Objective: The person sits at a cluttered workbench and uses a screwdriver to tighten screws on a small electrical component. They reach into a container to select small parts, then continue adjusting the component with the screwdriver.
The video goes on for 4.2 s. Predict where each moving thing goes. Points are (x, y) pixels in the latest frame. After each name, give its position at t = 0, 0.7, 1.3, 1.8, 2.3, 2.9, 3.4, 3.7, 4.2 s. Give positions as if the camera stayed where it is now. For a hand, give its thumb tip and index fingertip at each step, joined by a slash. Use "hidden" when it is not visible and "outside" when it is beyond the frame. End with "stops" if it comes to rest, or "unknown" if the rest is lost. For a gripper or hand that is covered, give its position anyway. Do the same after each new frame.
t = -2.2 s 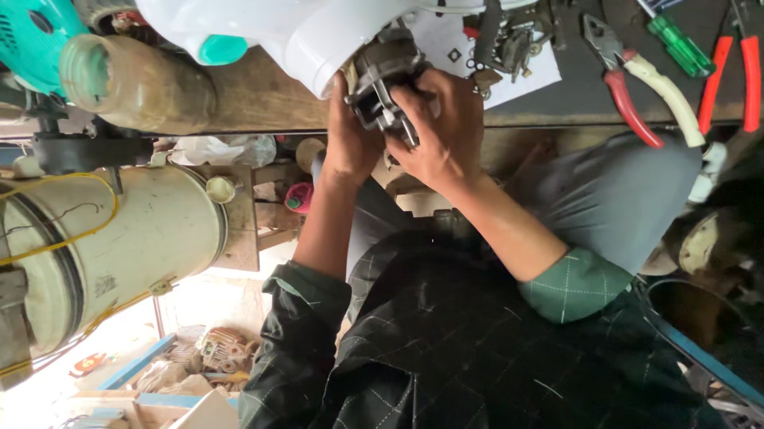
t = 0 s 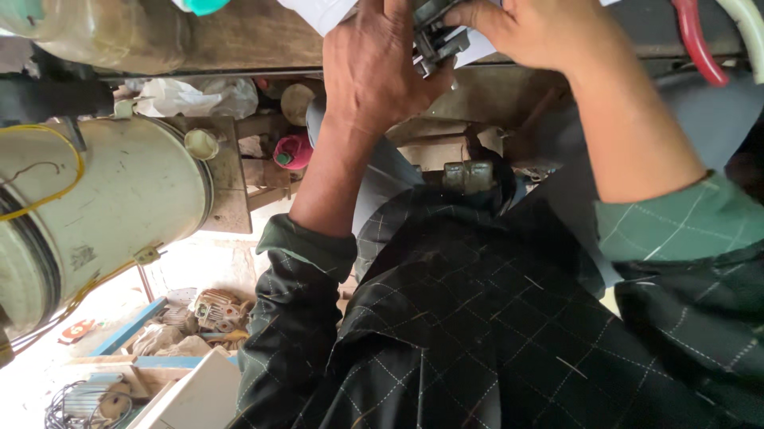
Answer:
electric motor with white plastic housing: (424, 24) (454, 38) (455, 19) (457, 1) (439, 7) (444, 6) (450, 2) (449, 2) (450, 14)
right hand: (460, 27)/(467, 8) (457, 69)/(516, 34) unknown

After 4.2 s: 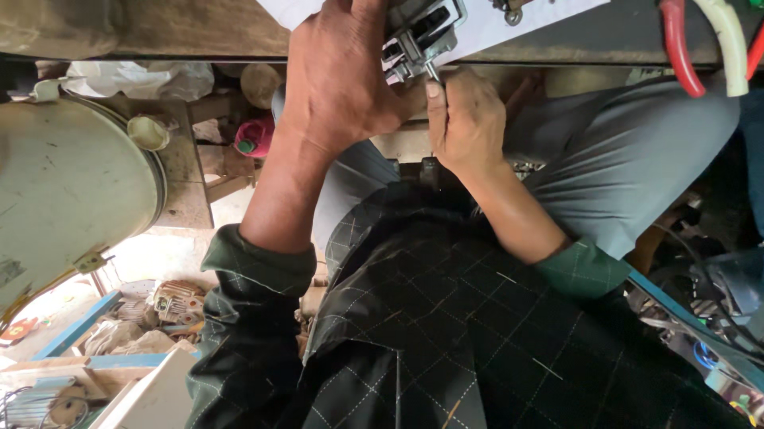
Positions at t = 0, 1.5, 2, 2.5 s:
electric motor with white plastic housing: (413, 21) outside (445, 38) (438, 5)
left hand: (414, 73)/outside (409, 1)/outside unknown
right hand: (444, 74)/(442, 83) (496, 70)/(483, 109) (451, 73)/outside unknown

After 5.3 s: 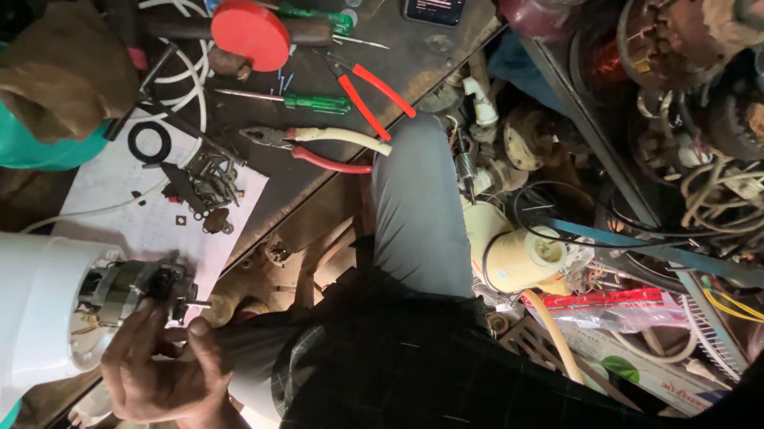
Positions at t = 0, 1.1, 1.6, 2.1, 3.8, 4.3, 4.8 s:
black bowl of wire scraps: hidden (304, 95) (333, 68) stops
left hand: (189, 316)/(155, 311) (326, 155)/(249, 106) unknown
right hand: (642, 76)/(684, 68) (393, 115)/(400, 111) outside outside unknown

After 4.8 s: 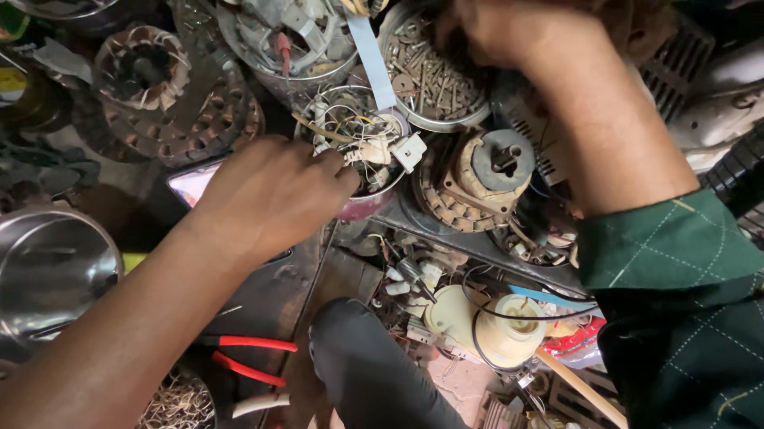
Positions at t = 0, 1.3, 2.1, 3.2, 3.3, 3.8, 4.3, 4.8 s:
right hand: (471, 31)/(443, 20) (482, 60)/(457, 31) (481, 73)/(458, 55) (492, 78)/(470, 61) (487, 76)/(464, 61) (500, 71)/(468, 53) (470, 90)/(464, 67) (458, 63)/(448, 42)

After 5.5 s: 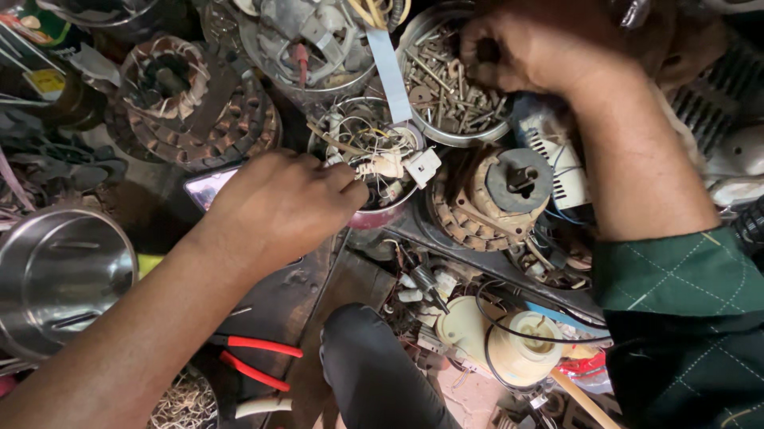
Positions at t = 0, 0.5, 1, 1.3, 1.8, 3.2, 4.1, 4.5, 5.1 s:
right hand: (487, 76)/(475, 47) (465, 111)/(466, 73) (464, 87)/(445, 64) (441, 108)/(425, 88) (409, 121)/(414, 104) (477, 77)/(460, 52) (440, 109)/(427, 94) (502, 51)/(479, 34) (500, 56)/(470, 25)

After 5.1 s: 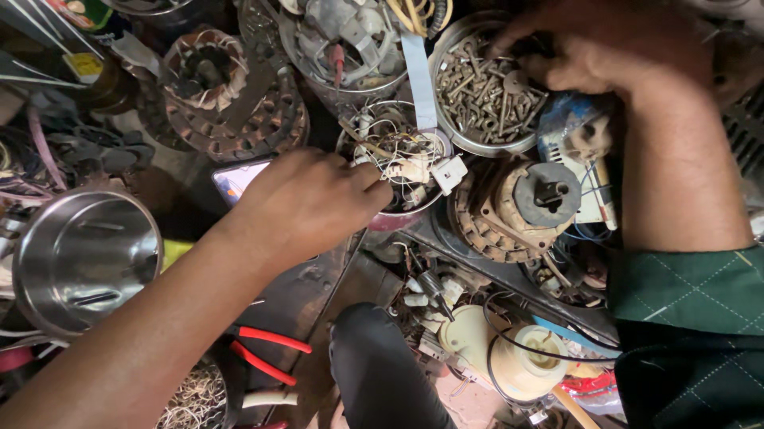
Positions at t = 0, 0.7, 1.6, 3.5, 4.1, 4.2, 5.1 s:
left hand: (353, 204)/(352, 202) (350, 206)/(352, 201) (351, 207)/(352, 202) outside outside outside outside
right hand: (532, 68)/(503, 35) (521, 78)/(491, 71) (528, 59)/(508, 30) (426, 308)/(416, 300) outside outside outside

